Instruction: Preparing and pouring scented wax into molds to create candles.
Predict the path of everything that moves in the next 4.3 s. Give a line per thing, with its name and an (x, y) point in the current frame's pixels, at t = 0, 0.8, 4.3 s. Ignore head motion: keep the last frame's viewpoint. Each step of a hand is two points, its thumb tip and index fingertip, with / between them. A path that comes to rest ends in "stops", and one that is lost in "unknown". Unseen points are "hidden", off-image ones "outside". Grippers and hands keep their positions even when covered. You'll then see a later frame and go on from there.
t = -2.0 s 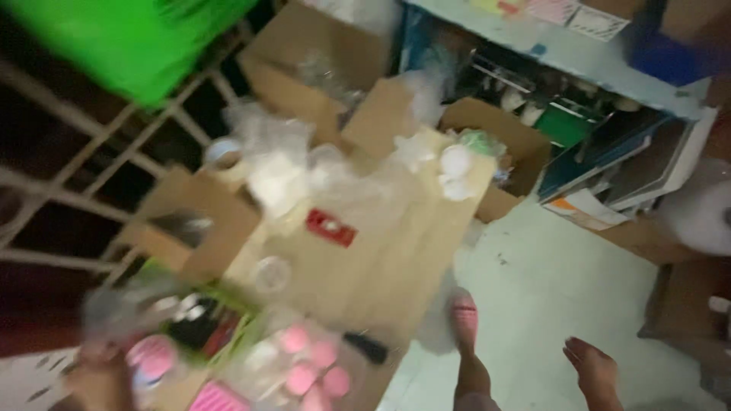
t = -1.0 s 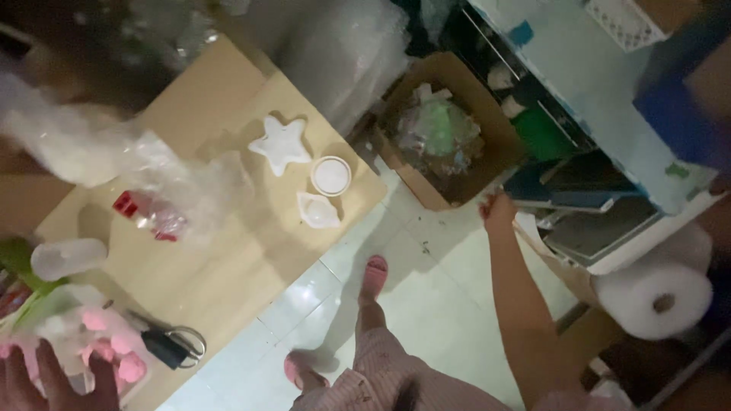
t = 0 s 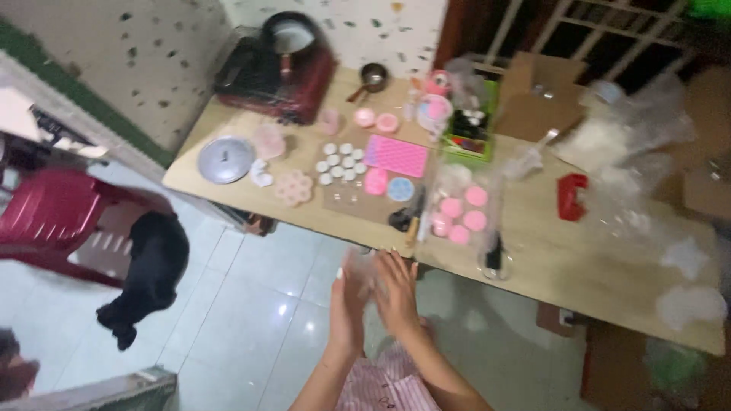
small black ladle with wire handle: hidden (225, 32) (243, 50)
left hand: (346, 270)/(379, 259) (235, 265)/(226, 271) (88, 190)/(105, 204)
right hand: (376, 279)/(371, 263) (318, 126)/(317, 132) (263, 98)/(258, 104)

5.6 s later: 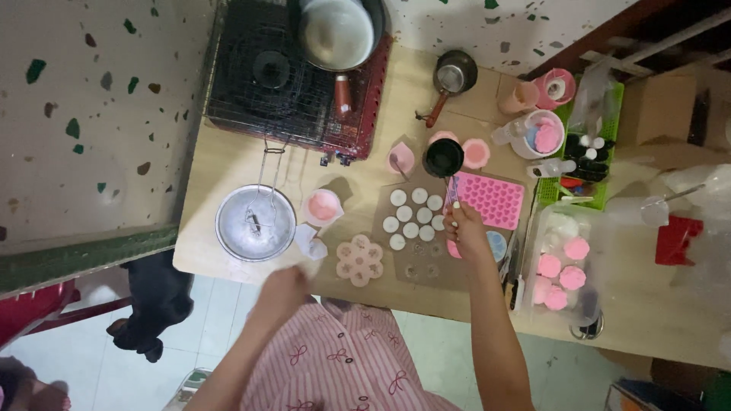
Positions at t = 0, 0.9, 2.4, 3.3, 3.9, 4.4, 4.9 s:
small black ladle with wire handle: (443, 160) (483, 190) (464, 172) (461, 171) (461, 172) (468, 180) (457, 174)
pink silicone pouring cup: (401, 159) (428, 169) (428, 173) (428, 173) (429, 169) (426, 170) (405, 153)
left hand: (308, 292)/(299, 286) (430, 184)/(426, 157) (385, 248)/(383, 229) (380, 258)/(379, 240) (424, 189)/(425, 147) (425, 185)/(425, 151) (410, 161)/(399, 135)
right hand: (453, 205)/(447, 213) (486, 235)/(477, 240) (459, 215)/(450, 220) (458, 214)/(453, 220) (467, 217)/(458, 225) (468, 225)/(461, 231) (458, 218)/(450, 224)

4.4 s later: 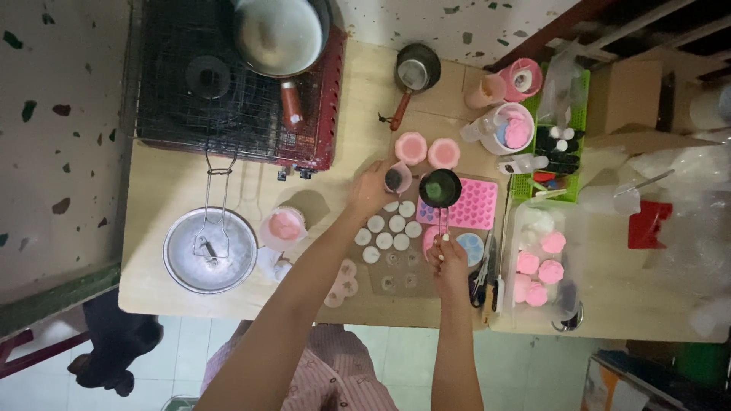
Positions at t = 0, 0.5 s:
pink silicone pouring cup: (396, 178) (374, 161)
left hand: (396, 197)/(393, 161) (379, 172)/(365, 145)
right hand: (443, 236)/(436, 244) (432, 228)/(424, 234)

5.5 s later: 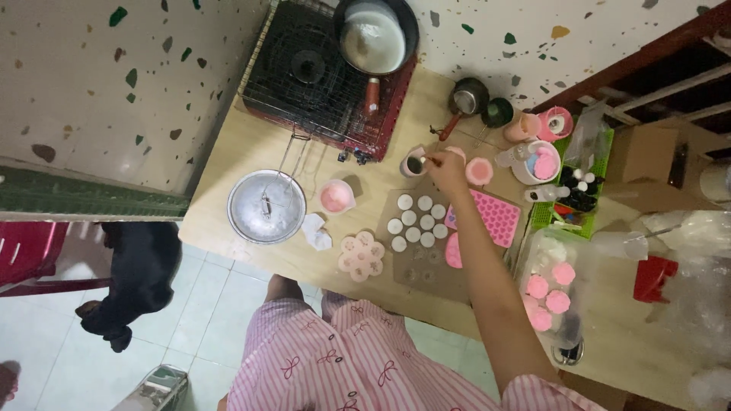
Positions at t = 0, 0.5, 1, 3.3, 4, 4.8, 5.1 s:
pink silicone pouring cup: (413, 163) (416, 165) (418, 165) (467, 358) (443, 253) (438, 247) (434, 245)
small metal stirring spoon: (429, 159) (427, 148) (425, 147) outside (482, 310) (463, 291) (468, 275)
right hand: (427, 161)/(427, 153) (402, 172)/(428, 155) (412, 171)/(428, 155) outside (491, 331)/(490, 311) (477, 308)/(477, 285) (471, 306)/(470, 277)

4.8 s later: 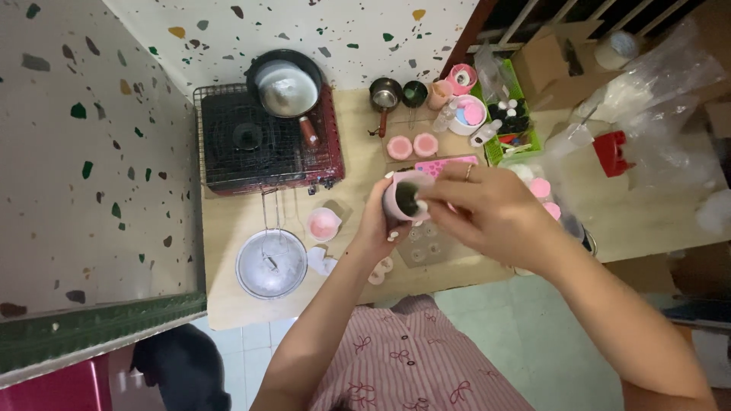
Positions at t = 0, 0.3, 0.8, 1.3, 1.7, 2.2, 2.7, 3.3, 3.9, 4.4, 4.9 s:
pink silicone pouring cup: (408, 196) (403, 196) (405, 197) (404, 195) (404, 196) (401, 193) (404, 208) hidden hidden hidden (436, 268)
small metal stirring spoon: (418, 200) (414, 187) (414, 197) (412, 190) (418, 204) (451, 210) (509, 195) (621, 204) (617, 208) (623, 209) (535, 212)
left hand: (386, 176)/(412, 196) (382, 177)/(410, 201) (383, 178)/(409, 194) (382, 178)/(409, 197) (381, 178)/(407, 196) (378, 177)/(402, 194) (379, 188)/(407, 198) (517, 365)/(534, 397) (507, 370)/(532, 404) (478, 345)/(530, 393) (396, 228)/(424, 242)
right hand: (435, 206)/(424, 190) (430, 207)/(417, 187) (429, 200)/(420, 185) (428, 206)/(417, 189) (441, 218)/(431, 204) (484, 230)/(465, 211) (592, 176)/(579, 179) (651, 224)/(649, 228) (649, 229)/(647, 232) (654, 232)/(651, 233) (722, 304)/(710, 313)

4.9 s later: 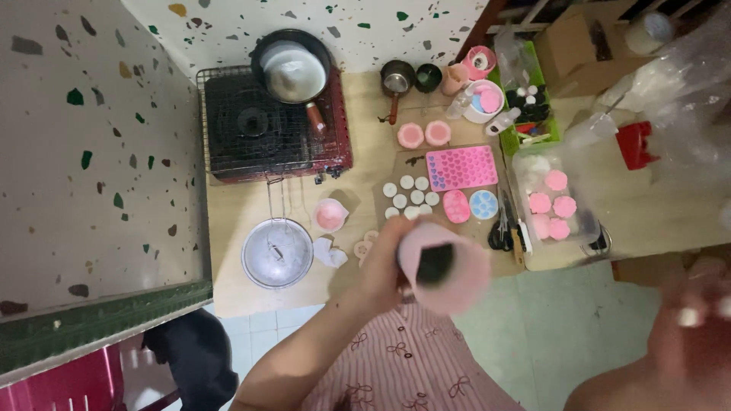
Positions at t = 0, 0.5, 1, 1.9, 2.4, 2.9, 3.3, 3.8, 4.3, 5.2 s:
pink silicone pouring cup: (443, 267) (417, 212) (436, 216) (400, 154) (400, 154) (400, 154) hidden hidden hidden hidden
small metal stirring spoon: (548, 211) (452, 211) (463, 205) (410, 155) (416, 147) hidden hidden hidden hidden hidden
left hand: (402, 222)/(430, 238) (391, 195)/(415, 210) (407, 200)/(433, 214) unknown
right hand: outside/(727, 323) (448, 225)/(446, 224) (457, 212)/(456, 224) (406, 161)/(411, 166) (488, 227)/(492, 217) (670, 377)/(664, 358) outside outside outside outside

